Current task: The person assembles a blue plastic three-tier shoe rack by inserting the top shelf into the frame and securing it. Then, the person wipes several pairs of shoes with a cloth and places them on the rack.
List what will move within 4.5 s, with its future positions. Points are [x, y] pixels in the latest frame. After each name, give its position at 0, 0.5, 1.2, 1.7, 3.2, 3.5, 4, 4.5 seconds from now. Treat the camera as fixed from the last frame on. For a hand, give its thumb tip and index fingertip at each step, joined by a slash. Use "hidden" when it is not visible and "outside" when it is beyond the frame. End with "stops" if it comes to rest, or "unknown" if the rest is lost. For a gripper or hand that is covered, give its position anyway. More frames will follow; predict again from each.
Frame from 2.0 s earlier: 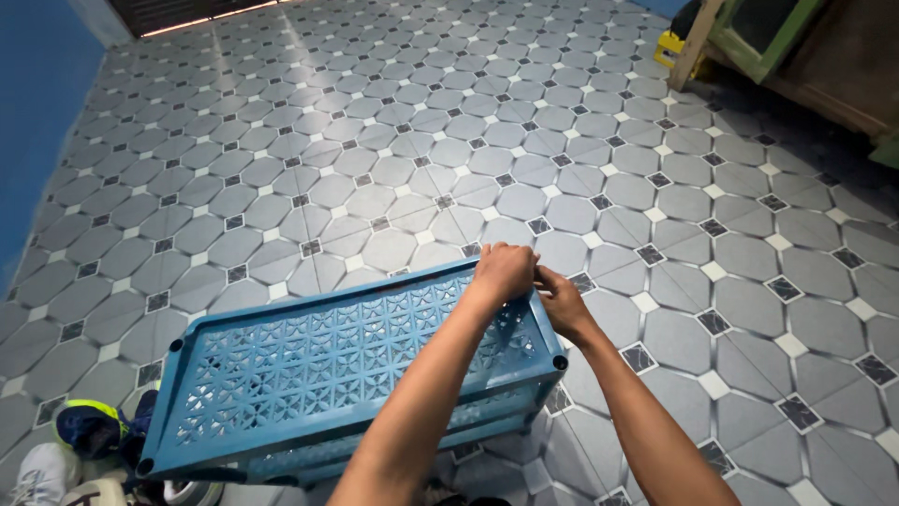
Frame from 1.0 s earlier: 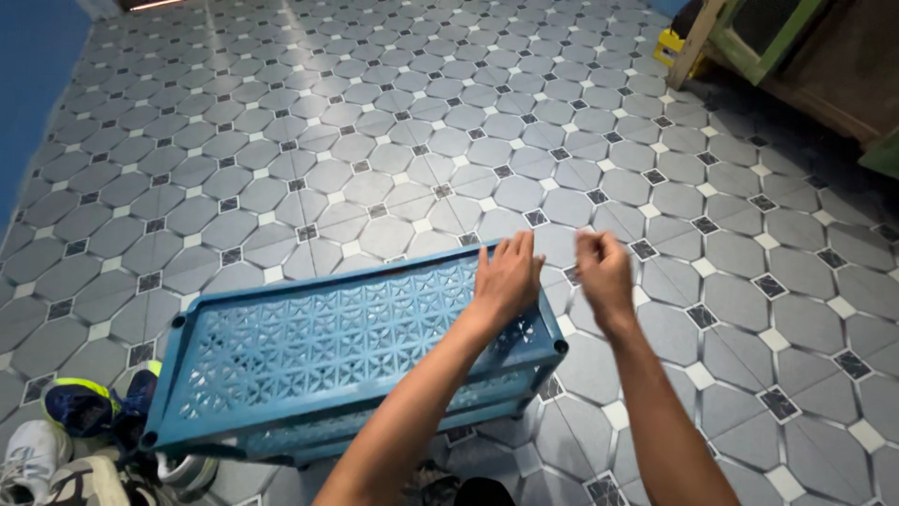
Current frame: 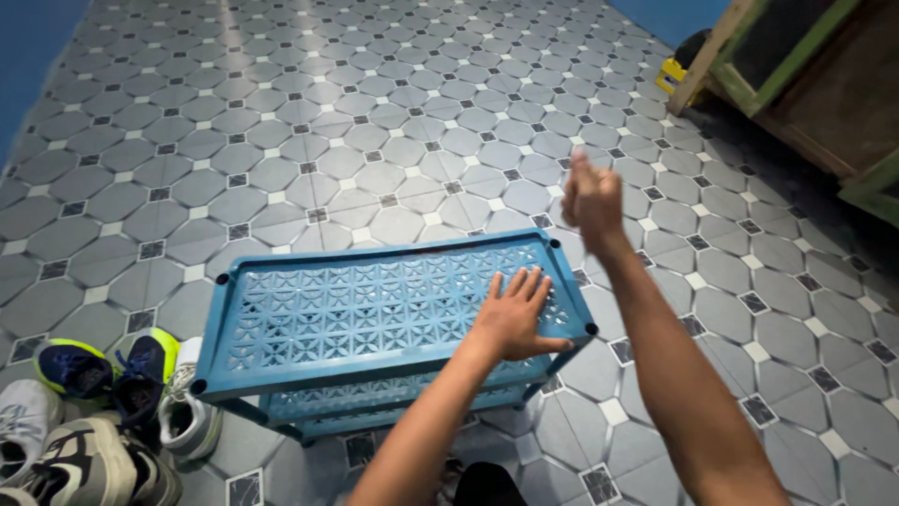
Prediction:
blue plastic three-tier shoe rack: [393, 323] [396, 322] [437, 311] [441, 323] [416, 336] [418, 342] [439, 333] [439, 333]
grey checked cloth: [447, 481] [447, 481] [447, 481] [447, 481] [447, 481] [447, 481] [422, 491] [415, 483]
left hand: [568, 348]/[544, 275] [567, 348]/[540, 276] [361, 280]/[313, 249] [260, 294]/[235, 288] [199, 356]/[264, 354] [217, 405]/[238, 379] [353, 467]/[358, 467] [309, 464]/[316, 460]
right hand: [581, 153]/[577, 198] [547, 188]/[548, 218] [439, 236]/[453, 218] [237, 208]/[253, 239] [191, 398]/[224, 422] [324, 473]/[340, 479] [417, 483]/[417, 452] [424, 482]/[428, 467]

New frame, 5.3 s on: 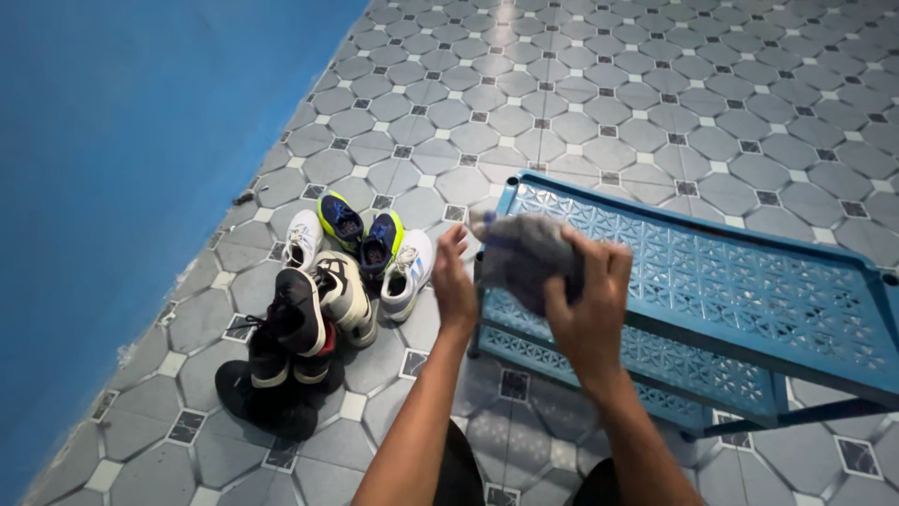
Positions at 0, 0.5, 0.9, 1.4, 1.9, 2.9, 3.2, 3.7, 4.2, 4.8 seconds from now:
blue plastic three-tier shoe rack: [688, 298] [686, 295] [691, 289] [655, 279] [644, 280] [637, 281] [633, 282] [609, 282] [346, 207] outside
grey checked cloth: [527, 259] [538, 206] [567, 234] [661, 249] [636, 267] [870, 362] [862, 351] [850, 313] [613, 103] [389, 90]
left hand: [445, 237]/[463, 228] [499, 229]/[490, 219] [508, 246]/[494, 207] [528, 233]/[502, 198] [528, 230]/[492, 197] [487, 221]/[461, 219] [480, 223]/[478, 240] [428, 217]/[424, 240] [45, 201]/[98, 233] outside
right hand: [559, 281]/[568, 242] [536, 215]/[536, 199] [562, 239]/[561, 219] [662, 246]/[651, 224] [636, 269]/[632, 259] [872, 345]/outside [860, 335]/[864, 321] [844, 297]/[837, 282] [611, 104]/[592, 109] [341, 64]/[321, 53]

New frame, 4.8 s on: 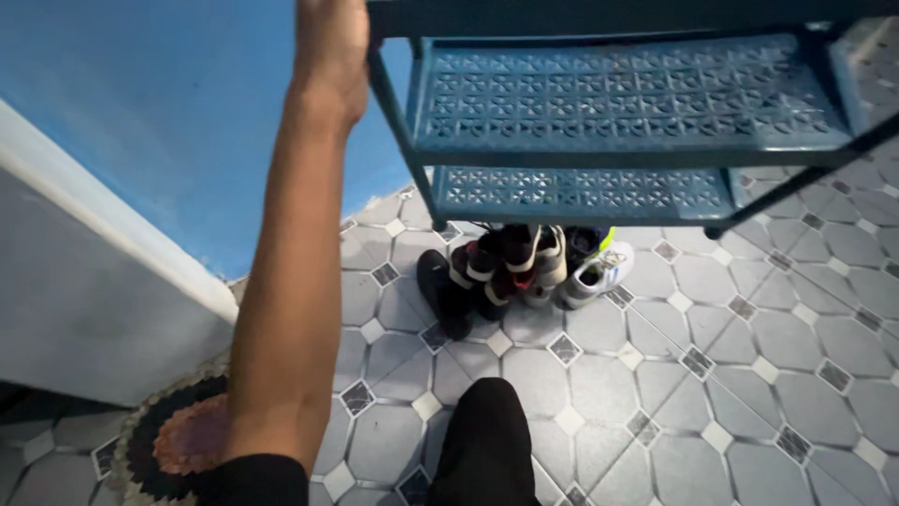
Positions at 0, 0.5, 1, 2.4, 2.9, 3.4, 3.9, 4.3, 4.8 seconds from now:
blue plastic three-tier shoe rack: [618, 84] [468, 75] [377, 124] [364, 129] [359, 125] [352, 139] stops
grey checked cloth: outside [715, 9] [545, 79] [490, 75] [498, 60] [564, 155] [607, 231] [616, 251] [570, 217]
black sneaker with white sole: [517, 246] [517, 246] [517, 246] [517, 246] [517, 246] [517, 246] [532, 231] [533, 238] [524, 229]
left hand: outside [235, 74]/[260, 108] [211, 174]/[230, 194] [239, 157]/[252, 169] [236, 159]/[239, 175] [317, 151]/[279, 134] [523, 239]/[511, 217] [547, 259]/[529, 248] [534, 237]/[518, 227]
right hand: [858, 69]/[842, 51] [705, 24]/outside [541, 83]/[540, 66] [486, 75]/[488, 64] [500, 55]/[508, 39] [569, 145]/[576, 123] [650, 207]/[613, 203] [653, 236]/[625, 228] [573, 213]/[578, 197]

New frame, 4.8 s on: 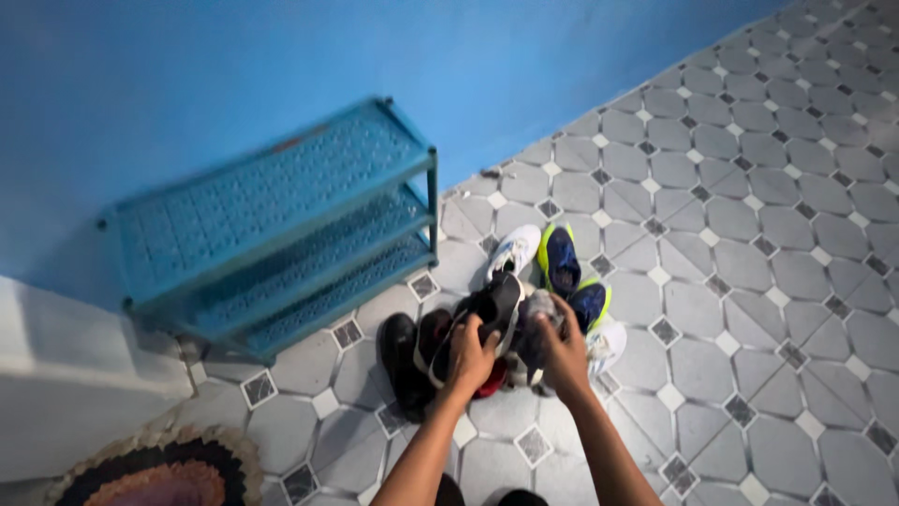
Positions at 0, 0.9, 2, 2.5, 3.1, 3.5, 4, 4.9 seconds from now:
grey checked cloth: [538, 323] [544, 328] [587, 361] [611, 364] [580, 384] [584, 388] [565, 400] [610, 374]
black sneaker with white sole: [492, 312] [539, 303] [539, 390] [551, 389] [535, 416] [542, 431] [537, 446] [545, 417]
left hand: [498, 335]/[481, 322] [522, 350]/[513, 339] [518, 450]/[510, 432] [509, 456]/[501, 445] [499, 459]/[498, 460] [499, 462]/[495, 463] [491, 473]/[486, 476] [484, 445]/[488, 445]
right hand: [541, 320]/[548, 298] [541, 349]/[549, 313] [590, 376]/[598, 343] [606, 375]/[613, 339] [574, 395]/[572, 363] [568, 396]/[578, 375] [553, 417]/[551, 388] [597, 373]/[604, 347]

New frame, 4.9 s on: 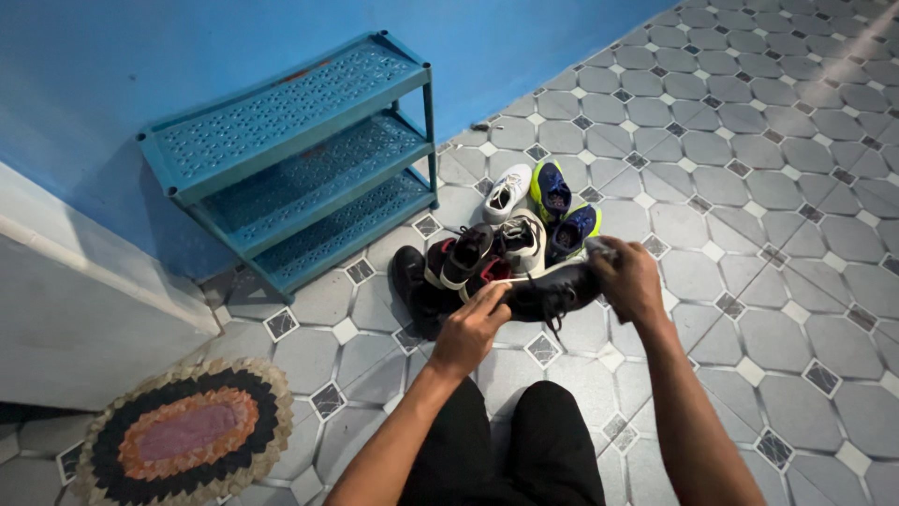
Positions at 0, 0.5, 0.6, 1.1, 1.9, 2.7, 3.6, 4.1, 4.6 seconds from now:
grey checked cloth: [601, 254] [585, 258] [561, 262] [570, 297] [555, 317] [420, 362] [277, 227] [313, 270] [371, 287]
black sneaker with white sole: [548, 292] [538, 272] [532, 267] [529, 245] [476, 296] [350, 308] [181, 144] [168, 141] [165, 134]
left hand: [497, 312]/[501, 310] [533, 296]/[516, 290] [529, 291]/[516, 288] [520, 285]/[520, 286] [408, 313]/[409, 296] [298, 288]/[299, 268] [236, 181]/[173, 164] [235, 187]/[164, 166] [234, 182]/[155, 160]
right hand: [590, 254]/[595, 232] [567, 260]/[584, 241] [559, 263]/[575, 246] [577, 289]/[578, 280] [541, 253]/[526, 271] [405, 318]/[398, 328] [254, 166]/[256, 202] [309, 229]/[303, 249] [367, 241]/[360, 255]

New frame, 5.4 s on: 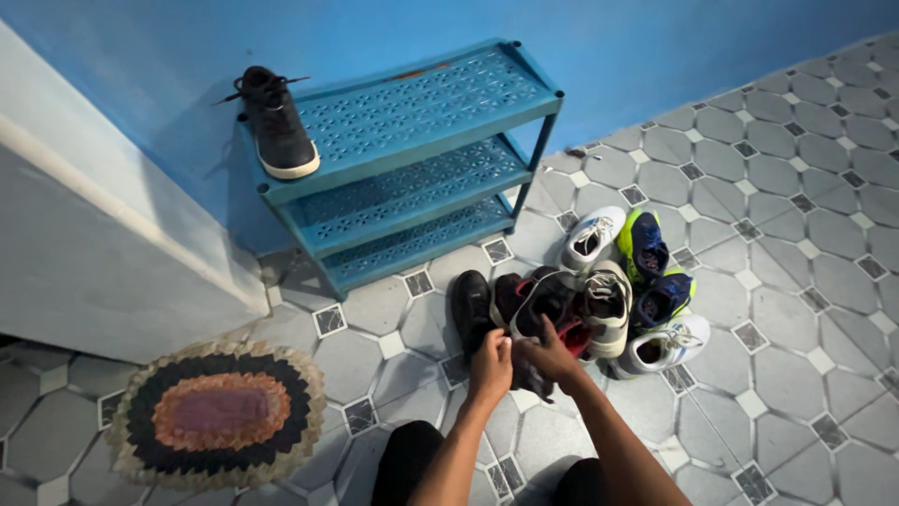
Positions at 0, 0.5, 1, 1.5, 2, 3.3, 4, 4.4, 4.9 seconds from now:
grey checked cloth: [531, 371] [535, 381] [559, 347] [561, 300] [594, 289] [615, 281] [569, 304] [563, 311] [582, 306]
black sneaker with white sole: [544, 302] [539, 302] [532, 298] [523, 297] [542, 311] [557, 315] [542, 351] [527, 350] [526, 350]
left hand: [507, 339]/[503, 331] [520, 333]/[506, 316] [489, 305]/[505, 307] [481, 301]/[506, 317] [503, 314]/[519, 326] [532, 345]/[524, 290] [547, 367]/[503, 287] [538, 365]/[478, 290] [522, 345]/[478, 290]
right hand: [523, 342]/[541, 319] [522, 363]/[532, 346] [540, 363]/[561, 328] [546, 304]/[556, 274] [584, 285]/[599, 268] [611, 301]/[605, 266] [561, 302]/[564, 272] [547, 304]/[550, 277] [570, 308]/[574, 281]

